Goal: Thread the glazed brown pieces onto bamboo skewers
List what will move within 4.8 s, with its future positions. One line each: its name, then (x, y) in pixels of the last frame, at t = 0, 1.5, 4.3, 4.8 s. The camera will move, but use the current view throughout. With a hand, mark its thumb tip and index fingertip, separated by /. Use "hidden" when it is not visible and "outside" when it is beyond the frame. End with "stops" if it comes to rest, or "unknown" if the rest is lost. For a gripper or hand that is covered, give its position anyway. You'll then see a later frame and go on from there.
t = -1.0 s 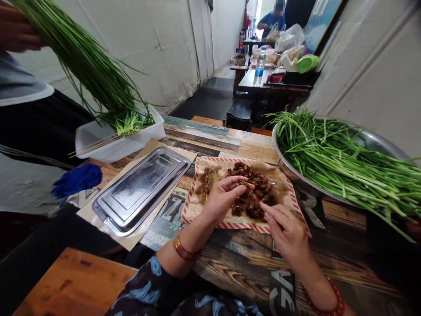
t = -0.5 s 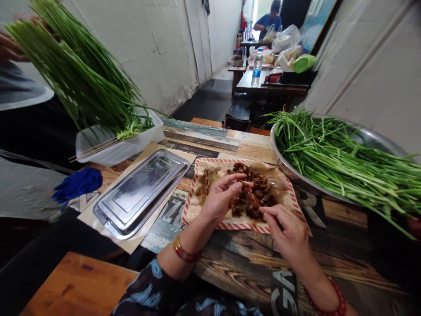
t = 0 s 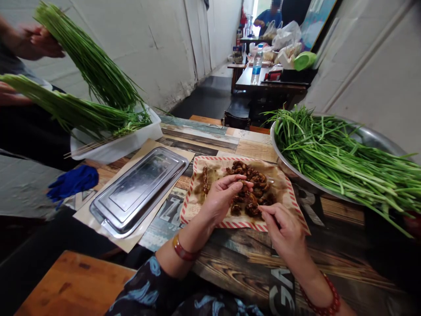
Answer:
bamboo skewer: (251, 196) (253, 192) (247, 204) (247, 197)
left hand: (244, 185)/(247, 179) (245, 182)/(245, 172) (230, 180)/(238, 178) (233, 174)/(236, 170)

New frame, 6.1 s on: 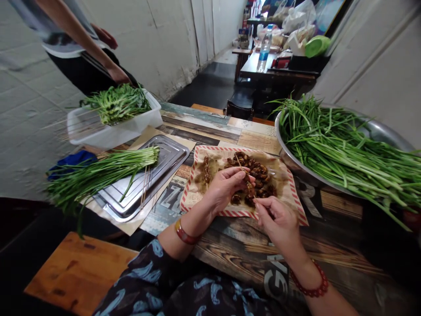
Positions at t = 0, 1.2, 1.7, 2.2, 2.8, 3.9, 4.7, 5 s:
bamboo skewer: (247, 182) (250, 186) (255, 185) (259, 180) (269, 181) hidden (248, 183) (248, 182)
glazed brown piece: hidden hidden hidden hidden (224, 170) (231, 165) (225, 159) (225, 160)
left hand: (245, 171)/(247, 169) (242, 171)/(242, 165) (248, 177)/(247, 162) (243, 174)/(242, 159) (226, 169)/(227, 167) (232, 172)/(233, 167) (227, 163)/(224, 155) (225, 162)/(226, 152)
right hand: (258, 204)/(253, 205) (259, 204)/(255, 205) (265, 202)/(261, 203) (270, 200)/(267, 197) (282, 194)/(277, 192) unknown

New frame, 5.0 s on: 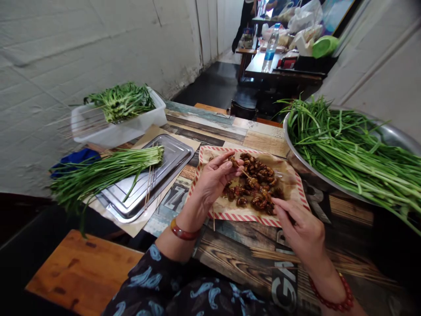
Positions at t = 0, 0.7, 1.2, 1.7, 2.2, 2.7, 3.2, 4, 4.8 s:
glazed brown piece: (234, 162) (234, 163) (234, 163) (234, 163) (236, 165) (237, 166) (240, 171) stops
left hand: (234, 164)/(234, 153) (233, 163)/(232, 156) (233, 163)/(231, 157) (234, 163)/(231, 157) (236, 165)/(233, 159) (240, 168)/(237, 161) (240, 169)/(239, 163) (239, 171)/(240, 166) (238, 168)/(239, 162)

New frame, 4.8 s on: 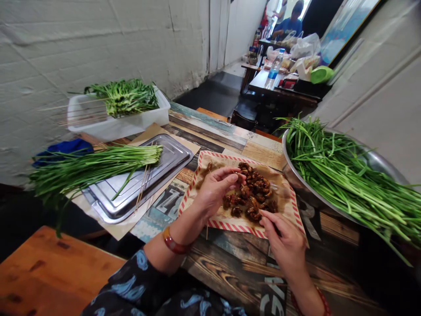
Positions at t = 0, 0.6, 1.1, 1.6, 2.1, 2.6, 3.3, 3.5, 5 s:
left hand: (240, 176)/(240, 170) (238, 174)/(242, 167) (240, 175)/(239, 172) (241, 175)/(243, 171) (248, 178)/(245, 166) (254, 193)/(250, 175) (256, 200)/(255, 183) (258, 199)/(256, 178) (233, 171)/(229, 157)

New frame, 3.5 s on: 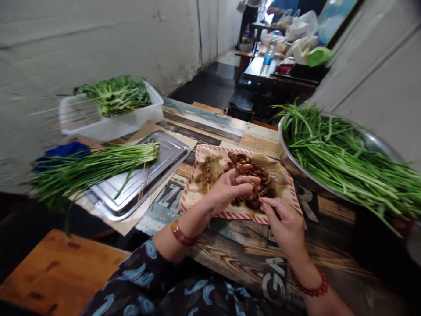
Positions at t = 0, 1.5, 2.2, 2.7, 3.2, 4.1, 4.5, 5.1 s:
bamboo skewer: (255, 189) (250, 184) (258, 184) (264, 184) (243, 202) (201, 200) (211, 219) (211, 219)
left hand: (255, 186)/(253, 167) (229, 161)/(225, 149) (235, 163)/(230, 145) (230, 157)/(226, 144) (155, 150)/(167, 144) (140, 165)/(159, 159) (159, 162)/(174, 157) (196, 178)/(200, 165)
right hand: (266, 205)/(260, 201) (264, 205)/(257, 203) (267, 204)/(259, 202) (271, 202)/(262, 198) (255, 212)/(253, 200) (205, 205)/(199, 201) (277, 253)/(268, 243) (265, 243)/(261, 246)

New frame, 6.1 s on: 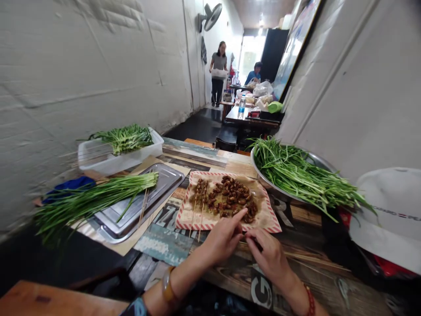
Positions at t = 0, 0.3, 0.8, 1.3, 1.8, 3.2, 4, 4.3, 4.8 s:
bamboo skewer: (249, 233) (252, 237) (252, 244) (225, 211) (246, 196) (248, 193) (240, 196) stops
glazed brown piece: hidden hidden hidden hidden (216, 184) (236, 181) (231, 184) stops
left hand: (241, 235)/(247, 209) (235, 230)/(243, 207) (193, 211)/(195, 183) (208, 208)/(210, 179) (215, 185)/(219, 178) (235, 180)/(234, 178) (230, 182)/(232, 178) (230, 183)/(231, 178) (229, 182)/(229, 180)
right hand: (250, 237)/(245, 239) (256, 243)/(251, 241) (259, 246)/(254, 230) (241, 224)/(235, 212) (261, 206)/(256, 201) (260, 206)/(255, 198) (253, 213)/(246, 199) stops

